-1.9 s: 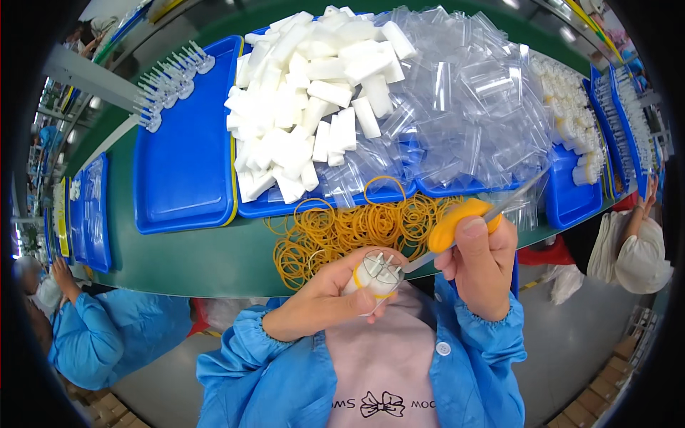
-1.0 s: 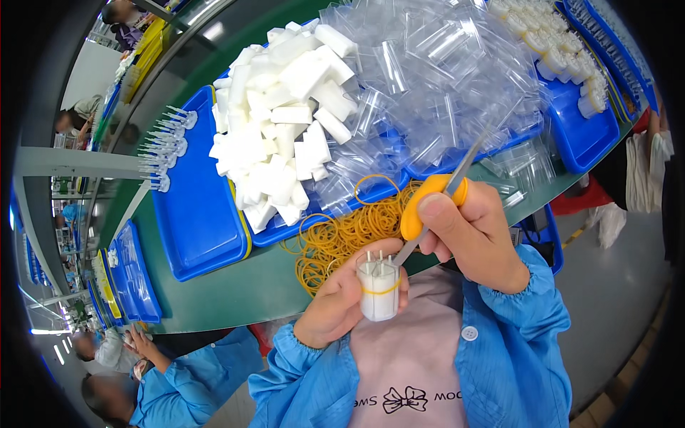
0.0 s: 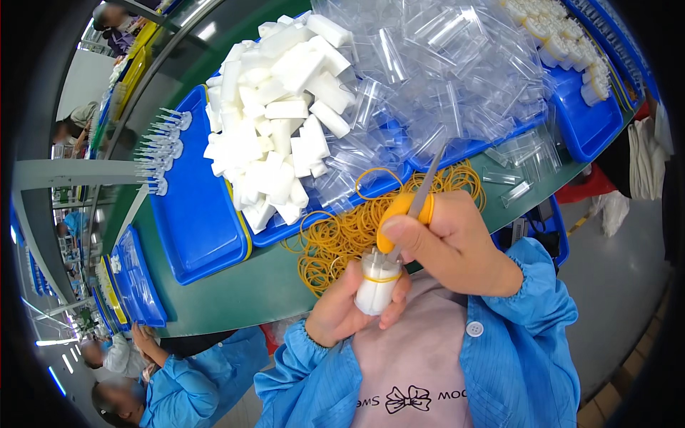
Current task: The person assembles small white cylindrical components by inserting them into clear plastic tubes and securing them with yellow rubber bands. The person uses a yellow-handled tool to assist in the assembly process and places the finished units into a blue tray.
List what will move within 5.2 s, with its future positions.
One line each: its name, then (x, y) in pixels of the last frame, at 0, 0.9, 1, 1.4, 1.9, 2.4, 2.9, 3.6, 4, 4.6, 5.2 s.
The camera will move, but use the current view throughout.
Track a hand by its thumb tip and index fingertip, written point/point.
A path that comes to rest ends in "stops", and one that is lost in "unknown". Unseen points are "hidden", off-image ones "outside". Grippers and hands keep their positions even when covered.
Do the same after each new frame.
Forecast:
white cylindrical assembly with yellow rubber band: (378, 281) (373, 285) (347, 285) (279, 266) (304, 268) (393, 280) (394, 262) (400, 255) (398, 253) (384, 246) (595, 100)
metal tweezers: (418, 201) (438, 197) (483, 190) (455, 224) (434, 248) stops
left hand: (338, 259)/(405, 269) (347, 281)/(399, 256) (319, 294)/(370, 252) (255, 283)/(288, 223) (266, 278)/(316, 228) (352, 268)/(393, 237) (365, 271)/(386, 224) (376, 274)/(395, 220) (387, 277)/(388, 211) (375, 270)/(379, 210) (309, 282)/(300, 221)
right hand: (388, 229)/(389, 241) (397, 231)/(398, 235) (424, 219)/(432, 216) (456, 256)/(456, 252) (428, 279)/(419, 241) (393, 289)/(373, 246) (399, 285)/(388, 240) (413, 286)/(388, 233) (413, 283)/(396, 233) (402, 306)/(386, 231) (604, 105)/(617, 88)

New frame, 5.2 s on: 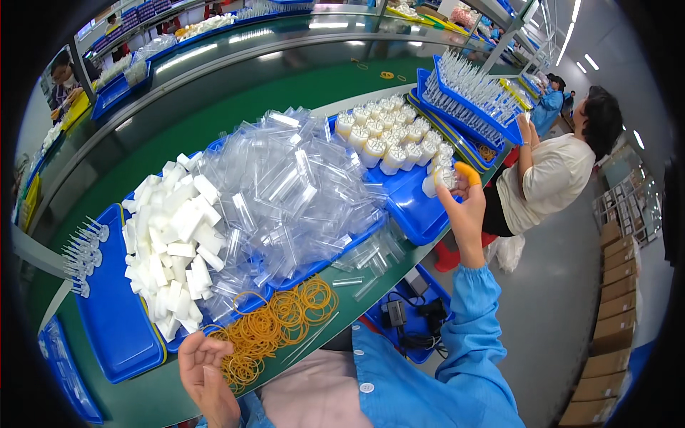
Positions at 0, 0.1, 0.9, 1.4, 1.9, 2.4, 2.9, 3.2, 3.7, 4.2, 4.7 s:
white cylindrical assembly with yellow rubber band: (441, 182) (435, 182) (411, 173) (394, 178) (385, 171) (385, 171) (383, 167) (381, 166) (390, 164) (390, 164) hidden
left hand: (211, 368)/(199, 330) (214, 366)/(204, 332) (211, 355)/(210, 342) (200, 350)/(202, 340) (196, 344)/(200, 336) (189, 355)/(189, 346) (183, 359)/(185, 353) (187, 359)/(189, 353) (166, 359)/(167, 351) (167, 367)/(165, 355) (129, 337)/(121, 317)
right hand: (440, 188)/(454, 166) (433, 189)/(451, 166) (412, 185)/(432, 166) (387, 184)/(408, 172) (465, 161)/(467, 159) (453, 145)/(456, 144) (388, 176)/(393, 172) (391, 178)/(394, 170) (404, 187)/(399, 165) outside outside/(300, 422)

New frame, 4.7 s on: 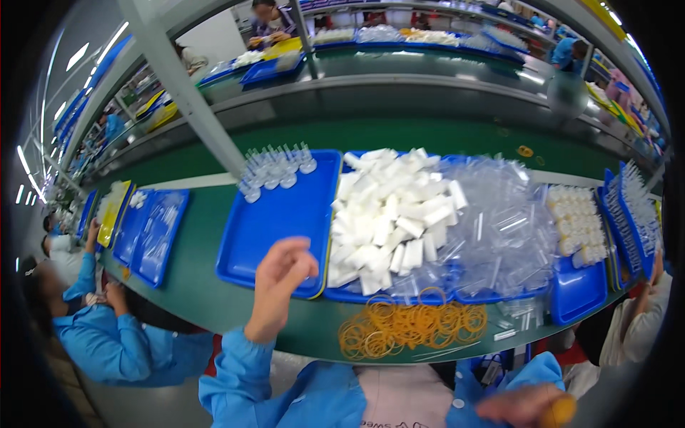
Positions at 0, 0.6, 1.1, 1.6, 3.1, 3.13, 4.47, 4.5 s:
white pronged plastic holder: (307, 162) (300, 154) (296, 150) (401, 337) (410, 327) (410, 327) (426, 331) (426, 331)
white foam piece: hidden hidden hidden (473, 346) (391, 327) (391, 327) (415, 346) (415, 346)
left hand: (307, 264)/(307, 244) (318, 167)/(312, 162) (303, 165)/(305, 162) (368, 357)/(373, 333) (378, 349)/(374, 335) (376, 349)/(372, 334) (391, 361)/(398, 353) (391, 362)/(398, 354)
right hand: outside/(470, 395) (459, 182)/(458, 169) (447, 177)/(450, 166) (485, 346)/(489, 318) (419, 273)/(420, 255) (417, 272)/(418, 254) (459, 316)/(454, 293) (459, 317)/(453, 294)

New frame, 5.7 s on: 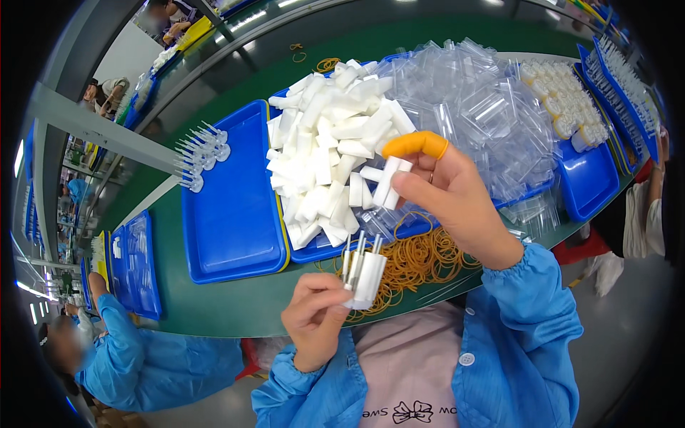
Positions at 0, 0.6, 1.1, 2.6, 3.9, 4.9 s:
white pronged plastic holder: (361, 276) (372, 271) (361, 260) (385, 272) (387, 283) (404, 294)
white foam piece: (392, 183) (390, 245) (369, 255) hidden hidden hidden
left hand: (350, 303)/(347, 293) (367, 298)/(365, 284) (353, 283)/(347, 271) (370, 295)/(366, 283) (371, 319)/(384, 305) (397, 328)/(386, 330)
right hand: (399, 175)/(387, 155) (397, 222)/(389, 218) (394, 187)/(393, 173) (392, 223)/(384, 210) (393, 203)/(392, 215) (407, 303)/(407, 287)

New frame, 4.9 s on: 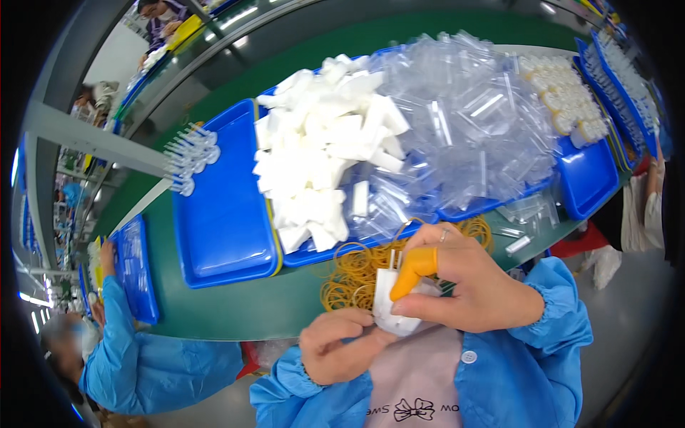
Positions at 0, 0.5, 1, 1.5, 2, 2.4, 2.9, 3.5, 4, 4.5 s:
white pronged plastic holder: (398, 301) (365, 280) (383, 274) (432, 296) (434, 293) (433, 286) (427, 280) (430, 287) (407, 263) (441, 276)
clear plastic sleeve: hidden hidden (518, 235) (471, 281) (474, 286) (464, 282) (457, 283) (436, 298) (411, 276) hidden
left hand: (392, 333)/(381, 337) (366, 308)/(334, 261) (378, 297)/(360, 257) (420, 324)/(417, 285) (424, 326)/(421, 286) (425, 321)/(420, 278) (406, 305)/(394, 253) (413, 314)/(407, 274) (392, 287)/(374, 237) (425, 308)/(421, 260)
right hand: (400, 312)/(401, 295) (507, 252)/(516, 235) (509, 249)/(520, 219) (484, 293)/(490, 251) (495, 293)/(500, 253) (481, 289)/(488, 251) (488, 280)/(491, 250) (455, 300)/(459, 284) (525, 257)/(525, 242) (509, 259)/(518, 225)

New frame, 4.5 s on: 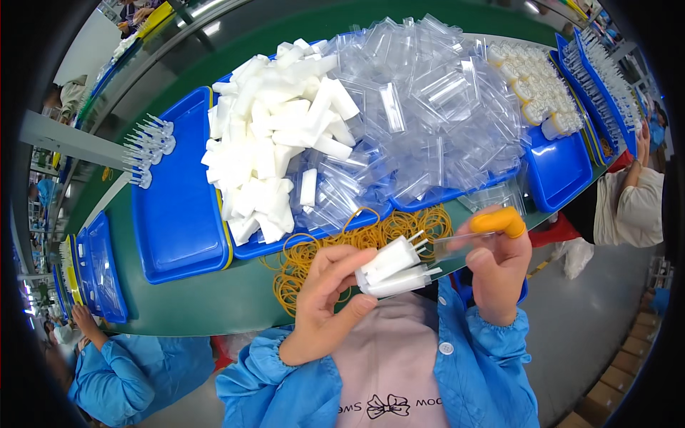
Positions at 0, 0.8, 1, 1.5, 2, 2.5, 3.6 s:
white pronged plastic holder: (394, 270) (395, 275) (397, 274) (393, 272) (399, 279) (373, 262) (403, 282)
clear plastic sleeve: (462, 246) (437, 266) (422, 274) (416, 277) (406, 289) (378, 276) hidden
left hand: (378, 303)/(372, 253) (386, 310)/(383, 276) (384, 301)/(366, 259) (372, 300)/(367, 259) (382, 310)/(375, 267) (352, 293)/(339, 252) (388, 318)/(373, 286)
right hand: (468, 253)/(478, 217) (440, 278)/(466, 229) (446, 276)/(460, 234) (444, 274)/(458, 249) (425, 293)/(435, 265) (498, 219)/(503, 206) (466, 263)/(477, 219)

